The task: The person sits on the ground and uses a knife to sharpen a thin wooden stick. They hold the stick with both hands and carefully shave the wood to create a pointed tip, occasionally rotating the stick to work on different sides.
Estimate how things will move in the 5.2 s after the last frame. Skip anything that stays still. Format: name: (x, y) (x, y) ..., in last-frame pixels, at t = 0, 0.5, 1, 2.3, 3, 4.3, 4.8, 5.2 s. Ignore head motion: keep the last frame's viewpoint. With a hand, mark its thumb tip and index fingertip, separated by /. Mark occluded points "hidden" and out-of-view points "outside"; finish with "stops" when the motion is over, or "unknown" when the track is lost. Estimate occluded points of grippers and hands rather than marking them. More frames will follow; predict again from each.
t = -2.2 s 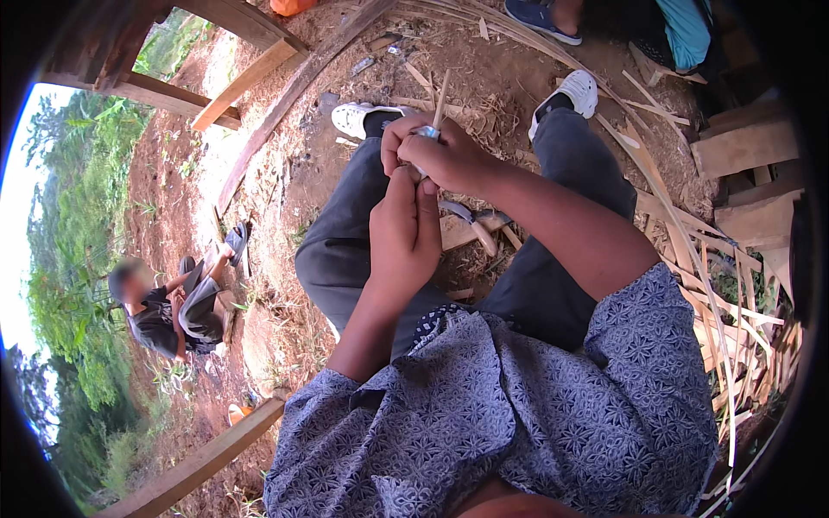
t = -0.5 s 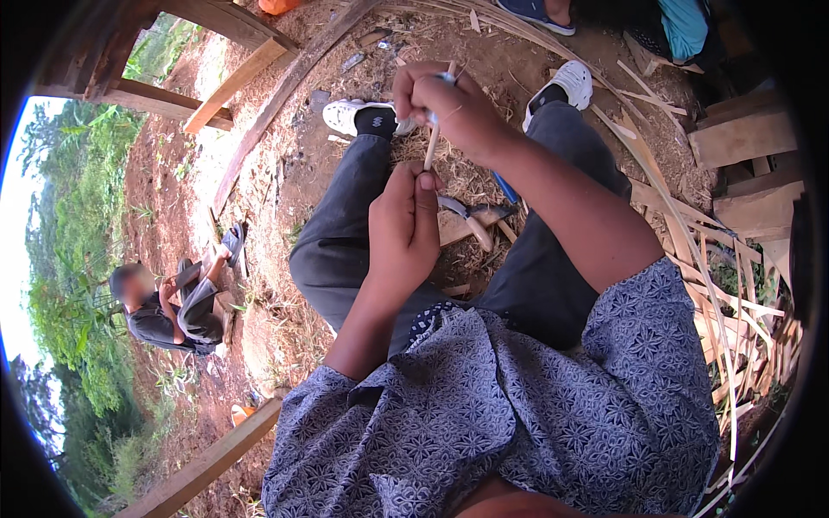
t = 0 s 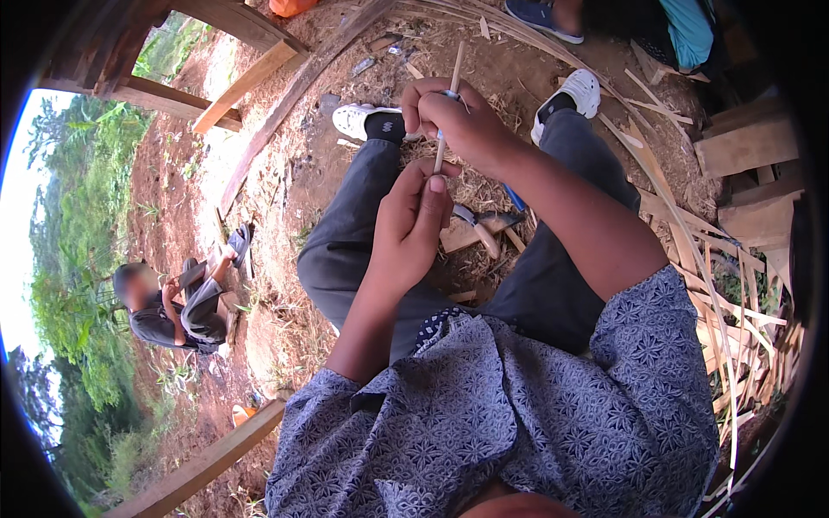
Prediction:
thin wooden stick: (440, 145) (440, 125) (452, 138) (445, 138) (444, 132) (458, 133) (456, 126) (465, 136)
small light-blue shaving blade: (447, 111) (435, 138) (460, 84) (452, 104) (454, 83) (473, 77) (463, 85) (470, 88)
left hand: (438, 179)/(449, 189) (433, 189)/(443, 214) (443, 194)/(455, 217) (433, 178)/(448, 188) (432, 184)/(446, 191) (441, 177)/(445, 172) (451, 173)/(454, 173) (454, 173)/(469, 199)
right hand: (419, 113)/(413, 133) (417, 126)/(413, 145) (435, 78)/(426, 91) (422, 112)/(413, 128) (429, 81)/(421, 98) (441, 79)/(433, 94) (434, 94)/(428, 109) (442, 86)/(436, 97)

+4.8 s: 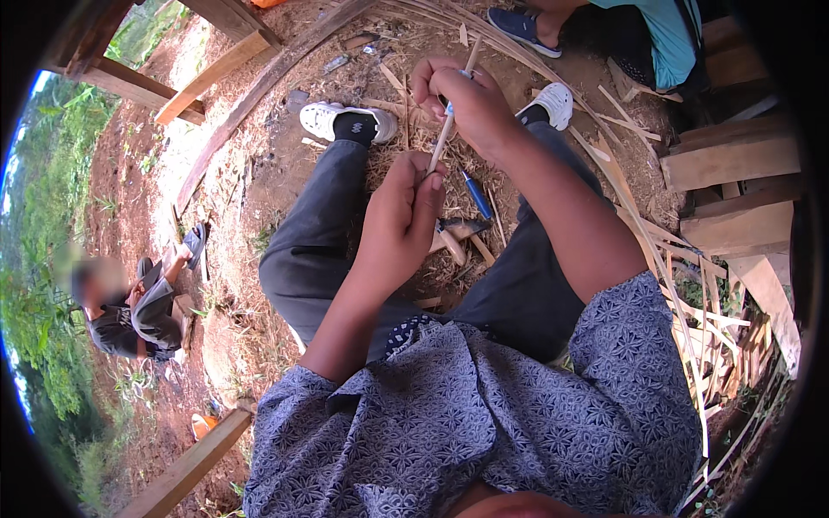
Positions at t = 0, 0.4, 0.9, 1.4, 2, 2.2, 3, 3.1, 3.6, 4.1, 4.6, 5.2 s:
thin wooden stick: (446, 132) (455, 143) (434, 153) (459, 149) (444, 150) (430, 164) (439, 162) (436, 160) (439, 169) (450, 162) (442, 157) (452, 149)
small light-blue shaving blade: (457, 91) (465, 95) (440, 131) (472, 86) (466, 90) (437, 139) (446, 131) (445, 117) (442, 141) (461, 101) (455, 108) (472, 84)
left hand: (437, 180)/(439, 180) (442, 180)/(453, 207) (434, 174)/(443, 198) (447, 185)/(456, 210) (427, 194)/(431, 212) (428, 187)/(433, 208) (432, 190)/(435, 220) (433, 191)/(436, 221) unknown
right hand: (426, 97)/(418, 112) (435, 90)/(429, 100) (418, 122)/(412, 134) (446, 79)/(440, 88) (430, 107)/(422, 118) (423, 121)/(418, 132) (422, 129)/(414, 141) (424, 114)/(416, 125) (424, 126)/(417, 138) (427, 111)/(422, 121) (428, 109)/(422, 122) (436, 96)/(431, 109)

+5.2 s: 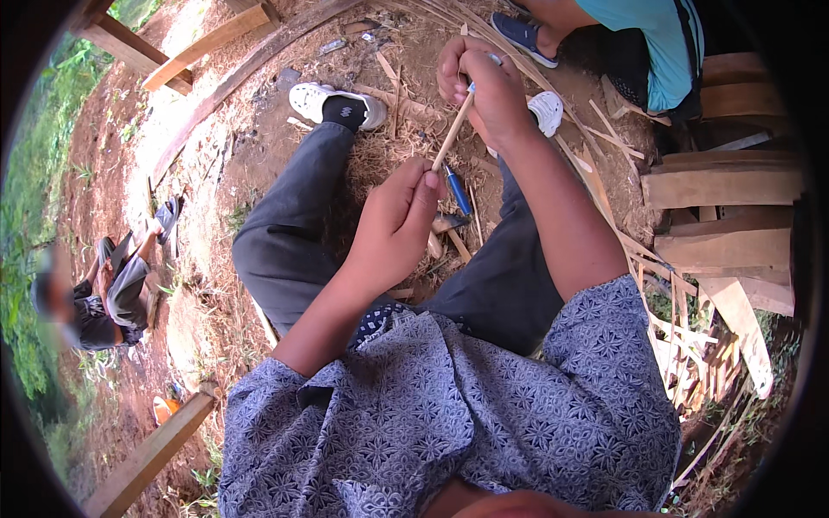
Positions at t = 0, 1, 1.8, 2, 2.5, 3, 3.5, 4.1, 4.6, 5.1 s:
thin wooden stick: (451, 137) (434, 154) (448, 149) (443, 157) (471, 160) (481, 186) (478, 190) (486, 209) (488, 213) (498, 212)
small light-blue shaving blade: (479, 78) (443, 133) (465, 110) (452, 137) (499, 106) (501, 145) (483, 184) (487, 206) (524, 164) (556, 141)
left hand: (430, 177)/(434, 195) (434, 171)/(438, 189) (436, 185)/(438, 214) (443, 186)/(446, 211) (460, 202)/(455, 219) (467, 233)/(457, 229) (464, 240)/(455, 234) (472, 253)/(464, 245) (462, 262)/(458, 254) (462, 265)/(455, 251)
right hand: (441, 85)/(435, 97) (425, 119)/(416, 131) (440, 107)/(431, 120) (435, 122)/(428, 136) (465, 110)/(460, 118) (479, 127)/(476, 128) (472, 138)/(471, 143) (478, 153)/(467, 138) (480, 152)/(476, 120) (528, 113)/(530, 93)

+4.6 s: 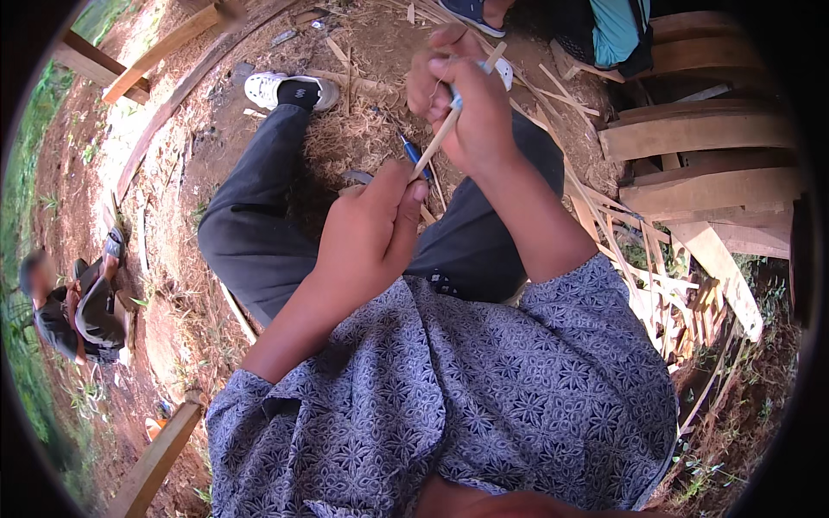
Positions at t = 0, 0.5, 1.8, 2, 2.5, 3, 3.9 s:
thin wooden stick: (438, 139) (448, 137) (433, 154) (433, 146) (434, 157) (420, 165) (424, 169)
small light-blue shaving blade: (466, 89) (495, 67) (482, 58) (470, 71) (450, 120) (435, 129) (438, 134)
left hand: (419, 190)/(414, 185) (420, 195)/(411, 182) (410, 160)/(444, 198) (422, 161)/(439, 192) (428, 192)/(428, 200) (421, 195)/(421, 199) (423, 196)/(419, 186)
right hand: (423, 83)/(417, 56) (465, 46)/(465, 29) (463, 21)/(469, 13) (447, 47)/(447, 35) (430, 77)/(427, 59) (414, 91)/(412, 74) (420, 89)/(421, 71)

